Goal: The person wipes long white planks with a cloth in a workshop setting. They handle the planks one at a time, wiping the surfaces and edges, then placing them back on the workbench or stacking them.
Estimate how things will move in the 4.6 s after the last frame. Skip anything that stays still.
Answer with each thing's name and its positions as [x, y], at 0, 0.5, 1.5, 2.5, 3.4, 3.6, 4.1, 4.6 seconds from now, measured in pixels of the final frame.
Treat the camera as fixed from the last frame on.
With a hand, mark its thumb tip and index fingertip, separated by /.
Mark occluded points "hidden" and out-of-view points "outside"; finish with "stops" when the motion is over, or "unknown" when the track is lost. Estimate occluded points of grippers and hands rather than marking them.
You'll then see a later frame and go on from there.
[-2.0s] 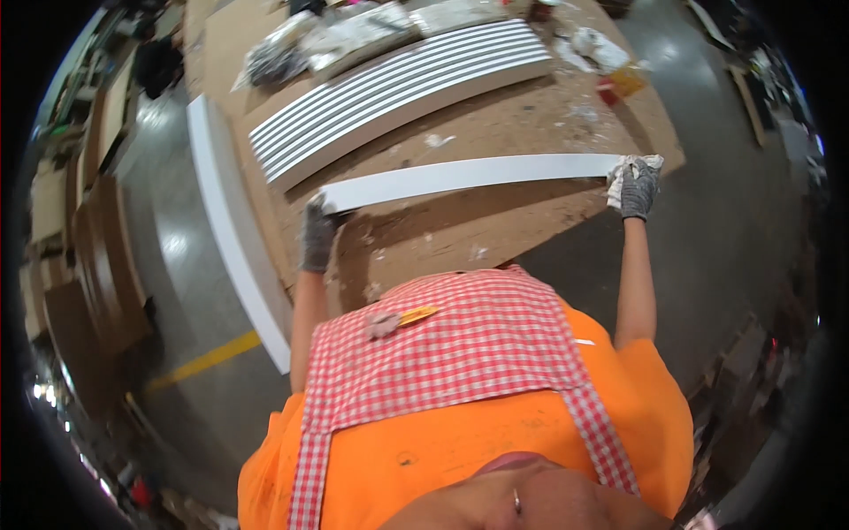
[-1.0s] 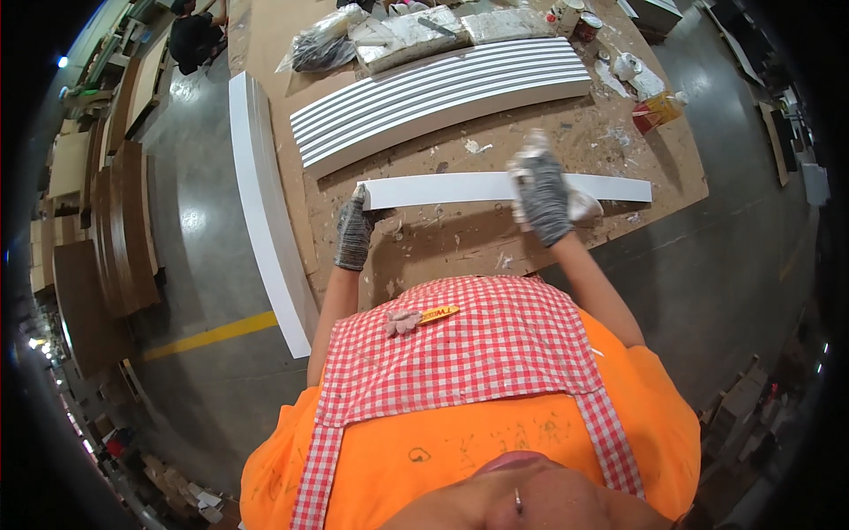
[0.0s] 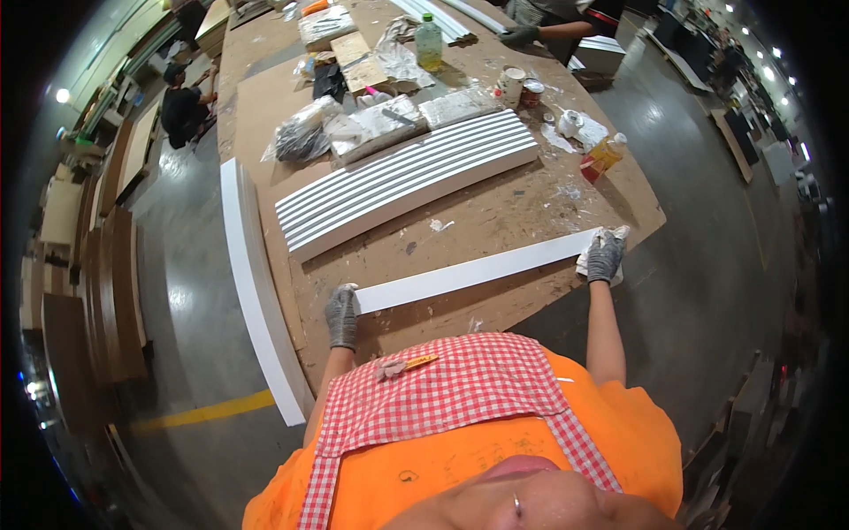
long white plank: [478, 270] [484, 286] [481, 271] [380, 205] [226, 281] [214, 294] [218, 295] [239, 298]
crumpled white cloth: [601, 252] [609, 241] [499, 295] [494, 256] [535, 269] stops
left hand: [349, 289]/[355, 288] [389, 340]/[369, 307] [390, 356]/[392, 352] [377, 320]/[341, 283] [262, 335]/[225, 327] [241, 328]/[226, 323] [244, 326]/[242, 324] [261, 325]/[238, 312]
right hand: [600, 235]/[604, 232] [601, 228]/[613, 234] [508, 282]/[497, 271] [516, 237]/[519, 224] [561, 251]/[567, 246] stops

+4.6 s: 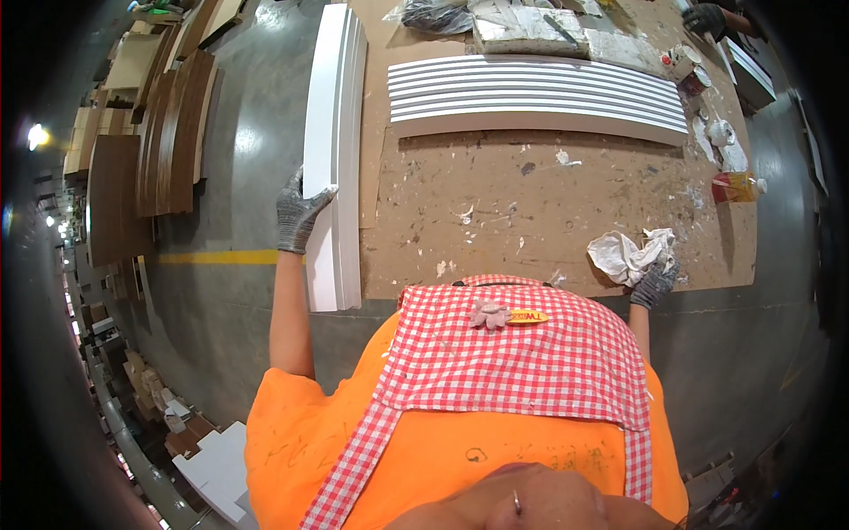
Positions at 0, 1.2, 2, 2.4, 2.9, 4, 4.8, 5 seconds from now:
long white plank: [320, 152] [318, 163] [317, 168] [318, 177] [323, 171] [323, 149] stops
crumpled white cloth: [630, 254] [375, 95] [362, 153] [377, 268] [352, 227] [540, 206] [513, 209] [508, 216]
left hand: [335, 189]/[313, 168] [336, 184]/[321, 178] [310, 188]/[312, 183] [311, 186]/[317, 179] [322, 180]/[317, 171] [342, 184]/[316, 172] [493, 200]/[496, 199] [499, 191]/[519, 196]
right hand: [662, 254]/[667, 255] [361, 58]/[357, 53] [354, 138]/[361, 131] [373, 294]/[365, 291] [333, 245]/[330, 247] [557, 203]/[560, 187] [522, 206]/[525, 187] [508, 204]/[518, 180]

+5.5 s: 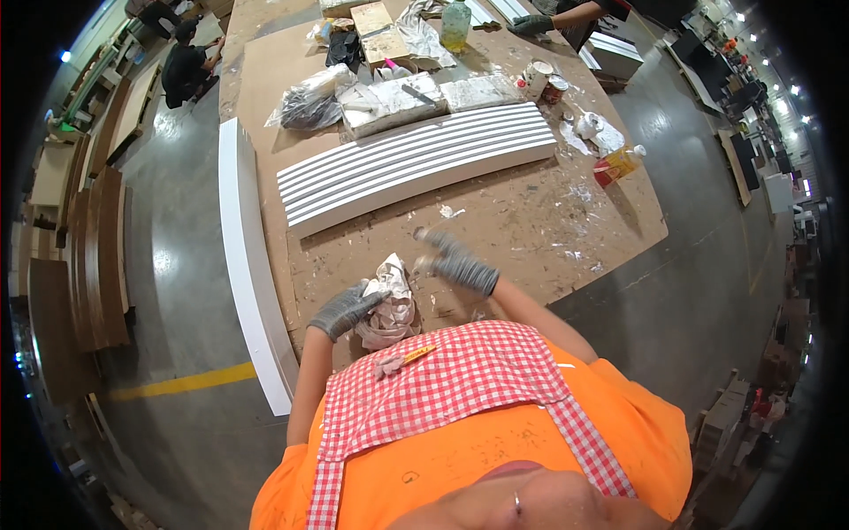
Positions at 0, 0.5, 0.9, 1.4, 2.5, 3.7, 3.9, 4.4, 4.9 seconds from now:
crumpled white cloth: [387, 303] [366, 298] stops
long white plank: [424, 180] [422, 184] [445, 211] [512, 277] [486, 272] [513, 269] stops
thin metal scraper blade: [419, 95] [419, 95] [419, 95] [419, 95] [416, 91] [441, 268] [631, 294] [509, 267] [532, 268]
left hand: [380, 294]/[372, 288] [298, 241]/[289, 238] [303, 250]/[298, 246] [381, 266]/[388, 271] [378, 272]/[391, 264] [375, 260]/[381, 258] stops
right hand: [419, 262]/[419, 237] [543, 147]/[549, 148] [582, 181]/[584, 186] [622, 268]/[628, 273] [419, 87]/[425, 87] [458, 284]/[460, 280] [619, 295]/[616, 301] [519, 281]/[517, 270] [532, 274]/[535, 265]

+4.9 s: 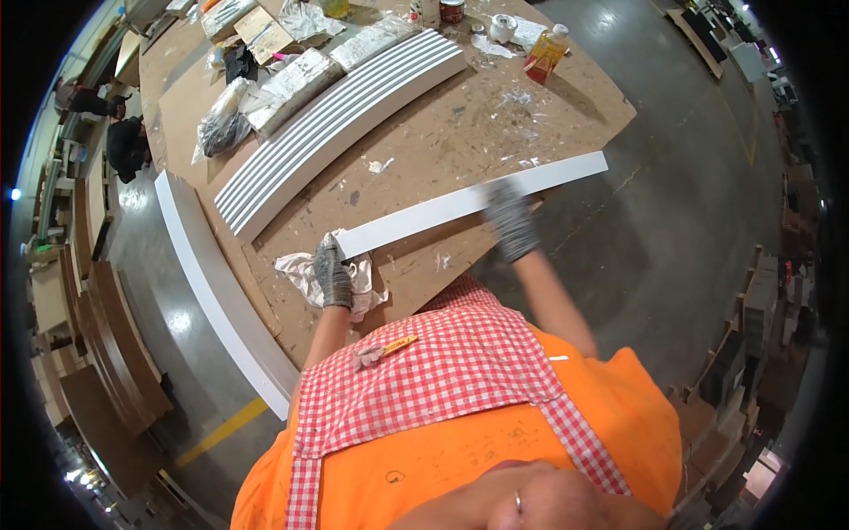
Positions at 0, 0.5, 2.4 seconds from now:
long white plank: [475, 199] [474, 197] [447, 192]
thin metal scraper blade: [486, 189] [629, 159] [551, 144]
left hand: [324, 242]/[333, 239] [325, 243]/[337, 238] [306, 252]/[317, 243]
right hand: [489, 195]/[488, 185] [623, 153]/[629, 170] [554, 155]/[554, 153]

